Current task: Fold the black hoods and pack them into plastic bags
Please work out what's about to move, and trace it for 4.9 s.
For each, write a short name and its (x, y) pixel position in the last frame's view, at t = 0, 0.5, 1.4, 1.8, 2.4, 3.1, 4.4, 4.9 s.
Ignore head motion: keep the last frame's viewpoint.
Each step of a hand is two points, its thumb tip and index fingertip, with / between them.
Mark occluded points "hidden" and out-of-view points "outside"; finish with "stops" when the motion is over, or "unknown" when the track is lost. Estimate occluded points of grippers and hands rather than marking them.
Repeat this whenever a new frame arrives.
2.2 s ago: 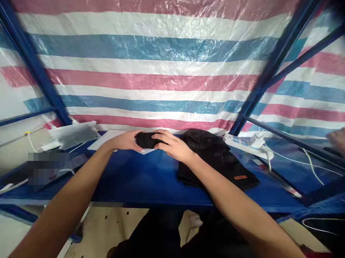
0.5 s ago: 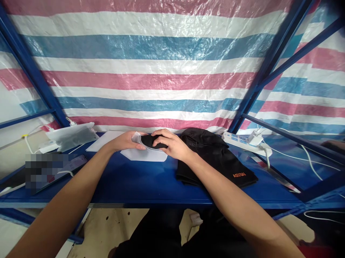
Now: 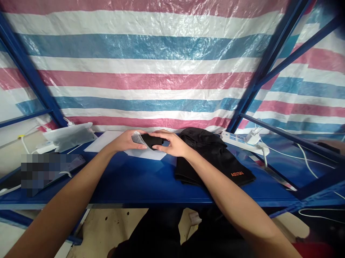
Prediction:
black fabric hood: (152, 141) (153, 140) (145, 142) (151, 144) (150, 139) hidden (106, 125) hidden
frosted plastic bag: (144, 151) (146, 146) (144, 140) (151, 143) (148, 137) (151, 147) (101, 125) (83, 136)
left hand: (147, 148)/(151, 135) (150, 146)/(151, 133) (143, 127)/(141, 126) (148, 134)/(149, 135) (145, 129)/(146, 130) (153, 143)/(158, 143) (88, 123)/(92, 121) (102, 127)/(102, 122)
right hand: (154, 148)/(148, 136) (155, 146)/(151, 136) (156, 144)/(154, 143) (163, 137)/(158, 138) (163, 136)/(162, 138) (151, 146)/(148, 145) (165, 137)/(165, 134) (164, 140)/(165, 135)

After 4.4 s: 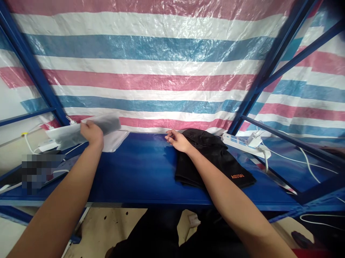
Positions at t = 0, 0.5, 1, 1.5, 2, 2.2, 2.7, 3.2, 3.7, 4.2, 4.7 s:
frosted plastic bag: (102, 124) (84, 134) (74, 139) (79, 141) stops
stack of flat plastic bags: (114, 140) (114, 140) (114, 140) (114, 141) (127, 145) (139, 147) (132, 147) (112, 143) stops
black fabric hood with orange logo: (213, 156) (213, 156) (213, 156) (213, 156) (213, 156) (213, 156) (213, 156) (208, 155) (159, 163) (148, 161) (146, 159)
left hand: (89, 122)/(93, 120) (103, 126)/(103, 121) (106, 133)/(102, 128) (121, 135)/(117, 134) (137, 137)/(137, 140) (146, 135)/(146, 137) (151, 146)/(152, 146) (133, 143)/(136, 140) (143, 144)/(142, 136) (175, 171)/(178, 160) (176, 181)/(178, 177)
right hand: (165, 137)/(166, 134) (164, 140)/(165, 136) (164, 141)/(164, 137) (164, 141)/(164, 138) (164, 142)/(164, 140) (164, 142)/(163, 140) (175, 138)/(182, 134) (178, 135)/(179, 135) (167, 151)/(173, 152) (165, 140)/(168, 137) (167, 141)/(171, 135)

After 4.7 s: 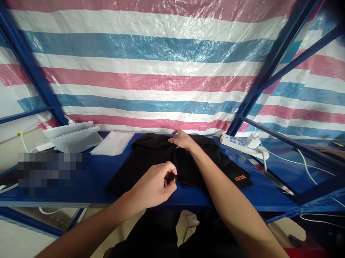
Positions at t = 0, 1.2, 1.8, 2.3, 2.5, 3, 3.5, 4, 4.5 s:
black fabric hood with orange logo: (146, 161) (143, 171) (148, 148) (150, 148) (150, 149) (152, 145) (150, 142) (153, 144) (152, 146)
left hand: (176, 182)/(177, 178) (121, 203)/(147, 193) (149, 142)/(151, 135) (160, 154)/(161, 141) (160, 153)/(161, 141) (148, 155)/(156, 147) (140, 128)/(136, 122) (149, 140)/(145, 131) (147, 145)/(150, 142)
right hand: (166, 141)/(170, 135) (159, 135)/(157, 136) (164, 135)/(164, 134) (159, 135)/(155, 132) (155, 140)/(151, 137) (158, 138)/(157, 137) (154, 138)/(153, 136) (155, 140)/(162, 133) (153, 161)/(152, 150)

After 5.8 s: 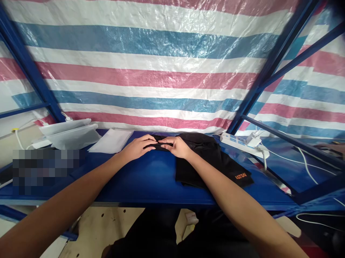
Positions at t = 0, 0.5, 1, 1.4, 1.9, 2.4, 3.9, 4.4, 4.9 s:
black fabric hood with orange logo: (159, 143) (157, 143) (156, 144) (160, 145) (158, 145) (159, 145) (158, 139) (163, 136) (160, 134)
frosted plastic bag: hidden hidden hidden hidden hidden hidden hidden (117, 140) (131, 132)
left hand: (154, 147)/(159, 144) (156, 143)/(155, 144) (154, 142)/(155, 142) (158, 147)/(159, 140) (157, 144)/(159, 143) (157, 144)/(158, 141) (147, 142)/(151, 127) (123, 141)/(123, 135) (135, 134)/(136, 130)
right hand: (161, 146)/(157, 142) (165, 143)/(158, 142) (159, 149)/(156, 146) (162, 142)/(157, 137) (159, 151)/(158, 142) (161, 142)/(161, 139) (163, 144)/(161, 135) (165, 140)/(165, 132) (165, 138)/(164, 129)

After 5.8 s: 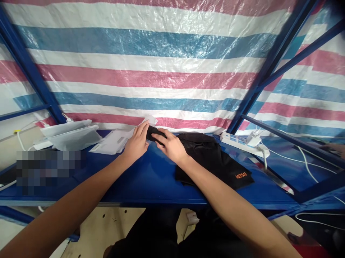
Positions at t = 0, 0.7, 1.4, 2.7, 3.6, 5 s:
black fabric hood with orange logo: (156, 134) (165, 132) (163, 132) (161, 128) (161, 132) (149, 136)
frosted plastic bag: (146, 126) (148, 129) (154, 132) (158, 128) (159, 132) (149, 137)
left hand: (144, 142)/(152, 123) (148, 127)/(142, 116) (156, 142)/(154, 129) (169, 148)/(167, 159) (168, 150)/(169, 160) (135, 129)/(126, 136)
right hand: (158, 142)/(152, 134) (165, 133)/(170, 129) (162, 139)/(168, 131) (162, 133)/(166, 129) (159, 137)/(166, 129) (162, 144)/(162, 143)

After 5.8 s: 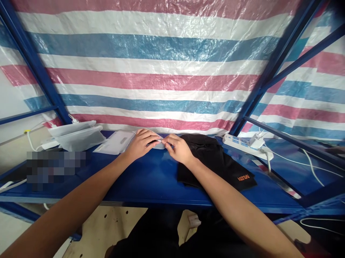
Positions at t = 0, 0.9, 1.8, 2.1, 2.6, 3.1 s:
stack of flat plastic bags: (114, 143) (114, 143) (113, 144) (123, 142) (121, 142) (114, 140)
black fabric hood with orange logo: (158, 144) (160, 139) (113, 120) (102, 128) (106, 130) (106, 130)
frosted plastic bag: (158, 143) (160, 138) (113, 119) (102, 126) (105, 128) (105, 128)
left hand: (158, 142)/(161, 141) (145, 131)/(144, 132) (145, 144)/(142, 136) (151, 145)/(146, 139) (144, 142)/(143, 139) (137, 141)/(136, 136)
right hand: (165, 143)/(162, 145) (176, 130)/(177, 133) (120, 116)/(118, 118) (106, 128)/(105, 130) (145, 129)/(146, 131) (183, 144)/(180, 138)

